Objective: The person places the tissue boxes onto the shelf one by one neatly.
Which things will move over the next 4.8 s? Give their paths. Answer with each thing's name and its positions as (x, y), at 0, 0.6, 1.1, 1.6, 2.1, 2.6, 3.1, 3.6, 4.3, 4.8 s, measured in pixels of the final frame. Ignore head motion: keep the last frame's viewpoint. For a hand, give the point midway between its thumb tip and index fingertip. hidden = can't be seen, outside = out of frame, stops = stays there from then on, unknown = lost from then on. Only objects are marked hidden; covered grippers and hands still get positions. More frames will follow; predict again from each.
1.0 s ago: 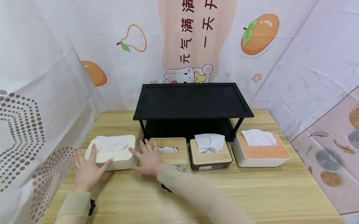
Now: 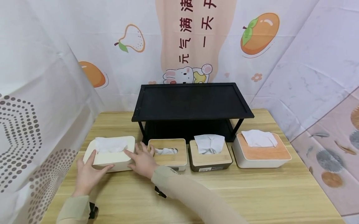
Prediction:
cream tissue box: (109, 154) (106, 149) (107, 145) (104, 142) (108, 134) (121, 127) (139, 118) (150, 111) (158, 102) (161, 97)
left hand: (99, 160) (95, 157) (91, 155) (85, 153) (87, 145) (96, 139) (117, 128) (128, 118) (138, 104) (143, 102)
right hand: (122, 159) (120, 156) (121, 153) (120, 150) (126, 143) (140, 135) (156, 126) (166, 117) (171, 104) (175, 98)

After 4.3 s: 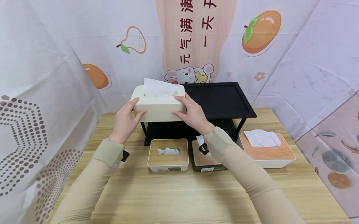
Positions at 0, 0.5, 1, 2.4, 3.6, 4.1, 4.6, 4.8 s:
cream tissue box: (159, 103) (162, 98) (162, 96) stops
left hand: (140, 105) (144, 102) (144, 100) (143, 102) (156, 141) (153, 150) (153, 157) (154, 158)
right hand: (172, 105) (176, 99) (176, 97) (177, 100) (178, 143) (179, 155) (178, 161) (178, 162)

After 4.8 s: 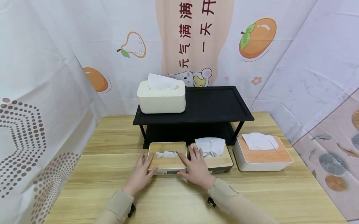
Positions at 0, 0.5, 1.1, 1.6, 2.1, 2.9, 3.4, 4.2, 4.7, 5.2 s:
small white tissue box with bamboo lid: (167, 158) (167, 158) (166, 158) (164, 150) (167, 149) (179, 143) (185, 139) (204, 124) (212, 120) (214, 115)
left hand: (153, 161) (153, 161) (153, 164) (149, 159) (153, 159) (165, 154) (170, 150) (188, 134) (197, 128) (199, 122)
right hand: (177, 164) (175, 164) (173, 164) (173, 159) (177, 158) (189, 153) (195, 150) (216, 136) (223, 131) (225, 123)

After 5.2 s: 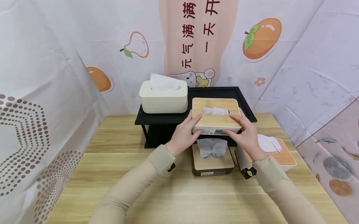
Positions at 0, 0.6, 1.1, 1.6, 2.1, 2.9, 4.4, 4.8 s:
small white tissue box with bamboo lid: (217, 116) (216, 109) (215, 105) (214, 101) (214, 99) stops
left hand: (201, 123) (202, 114) (202, 108) (201, 105) (199, 101) (201, 102) (202, 143) (199, 152)
right hand: (227, 124) (226, 114) (225, 109) (224, 105) (224, 103) (224, 103) (221, 147) (222, 158)

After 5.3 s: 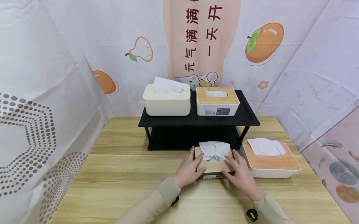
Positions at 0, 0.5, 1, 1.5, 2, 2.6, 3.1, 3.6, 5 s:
dark tissue box with wooden lid: (214, 162) (215, 162) (214, 162) (214, 161) (213, 160) (203, 156) (190, 154) (177, 152) (170, 153)
left hand: (204, 162) (204, 163) (204, 163) (205, 166) (202, 166) (192, 160) (178, 160) (166, 157) (159, 157)
right hand: (224, 166) (224, 167) (223, 167) (223, 166) (221, 166) (211, 160) (198, 159) (186, 156) (179, 156)

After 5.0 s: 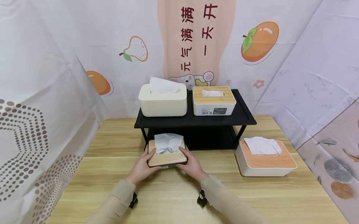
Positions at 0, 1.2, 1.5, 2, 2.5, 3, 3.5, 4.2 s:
dark tissue box with wooden lid: (167, 154) (168, 145) (168, 144) (168, 144) (169, 144) (168, 139) (167, 135) (167, 135)
left hand: (156, 159) (158, 149) (157, 147) (156, 153) (163, 164) (163, 156) (163, 152) (162, 151)
right hand: (176, 157) (176, 147) (177, 146) (179, 152) (176, 162) (175, 155) unknown

